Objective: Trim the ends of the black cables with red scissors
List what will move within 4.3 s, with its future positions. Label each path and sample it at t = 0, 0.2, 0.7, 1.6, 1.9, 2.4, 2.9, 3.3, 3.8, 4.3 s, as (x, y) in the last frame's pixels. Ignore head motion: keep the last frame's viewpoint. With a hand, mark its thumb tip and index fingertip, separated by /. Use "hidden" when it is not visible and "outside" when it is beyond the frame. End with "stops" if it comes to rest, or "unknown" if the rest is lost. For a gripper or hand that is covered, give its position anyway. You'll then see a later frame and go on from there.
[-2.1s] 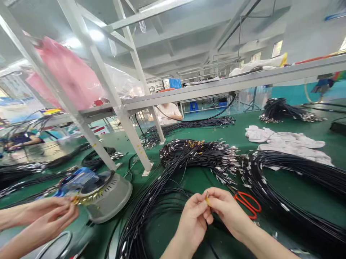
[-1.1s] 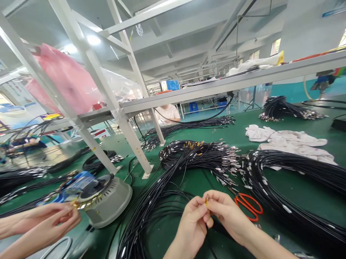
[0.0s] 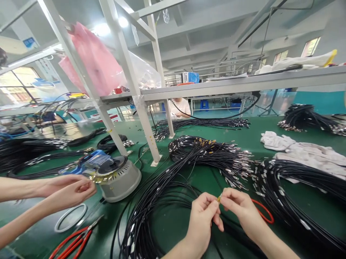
red-handled scissors: (262, 211) (262, 211) (262, 211) (252, 216) (235, 215) (192, 215) (189, 218) stops
black cable with yellow-taped end: (216, 214) (217, 214) (218, 214) (183, 203) (182, 205) (178, 207) stops
left hand: (217, 199)/(219, 206) (219, 200)/(219, 208) (222, 203)/(220, 203) (182, 190)/(182, 191) (181, 192)/(182, 194) (177, 195)/(179, 197) stops
right hand: (220, 197)/(225, 205) (220, 197)/(225, 207) (220, 198)/(220, 206) (256, 204)/(242, 195) unknown

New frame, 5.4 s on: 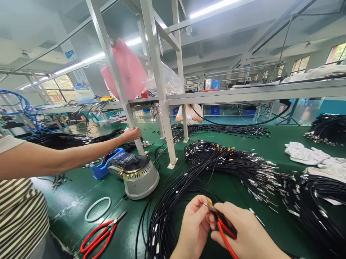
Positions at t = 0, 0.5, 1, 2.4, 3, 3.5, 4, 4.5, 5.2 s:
red-handled scissors: (223, 229) (223, 228) (225, 229) (242, 214) (264, 214) (310, 228) (310, 228) (294, 221) (282, 220)
black cable with yellow-taped end: (210, 213) (210, 214) (210, 215) (209, 212) (223, 217) (252, 225) (250, 220) (259, 246) (257, 208)
left hand: (209, 203)/(210, 205) (210, 204)/(211, 206) (210, 205)/(212, 206) (206, 201)/(207, 205) (217, 204)/(216, 207) (256, 218)/(252, 216) (249, 213)/(252, 225) (253, 215)/(256, 224) (255, 199)/(259, 200)
right hand: (217, 231)/(214, 217) (217, 231)/(216, 220) (219, 235)/(219, 227) (229, 209)/(230, 204) (259, 212)/(252, 211) (254, 207)/(257, 215) (249, 206)/(256, 217) (287, 206)/(280, 210) (298, 233)/(288, 233)

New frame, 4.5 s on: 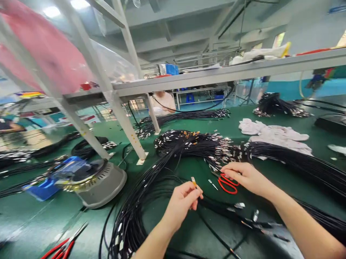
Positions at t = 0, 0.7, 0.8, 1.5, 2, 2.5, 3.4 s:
red-handled scissors: (227, 183) (229, 182) (228, 183) (226, 190) (227, 190) (231, 194) hidden
black cable with yellow-taped end: (201, 210) (213, 179) (213, 180) (211, 186) (211, 187) (188, 190) (130, 222)
left hand: (199, 187)/(201, 194) (212, 172)/(214, 171) (211, 174)/(214, 174) (210, 181)/(212, 179) (211, 180)/(211, 181) (185, 180)/(189, 179) (127, 223)/(130, 221)
right hand: (225, 172)/(222, 176) (238, 188)/(233, 190) (235, 186)/(229, 182) (234, 191)/(228, 186) (234, 191)/(228, 185) (225, 185)/(222, 184) (136, 216)/(136, 223)

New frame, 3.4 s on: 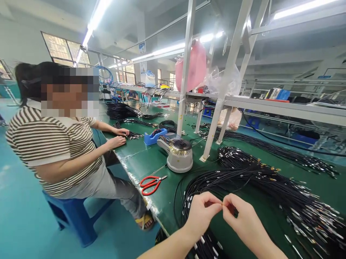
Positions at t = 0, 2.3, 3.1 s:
right hand: (226, 206)/(227, 212) (210, 138)/(214, 139) outside

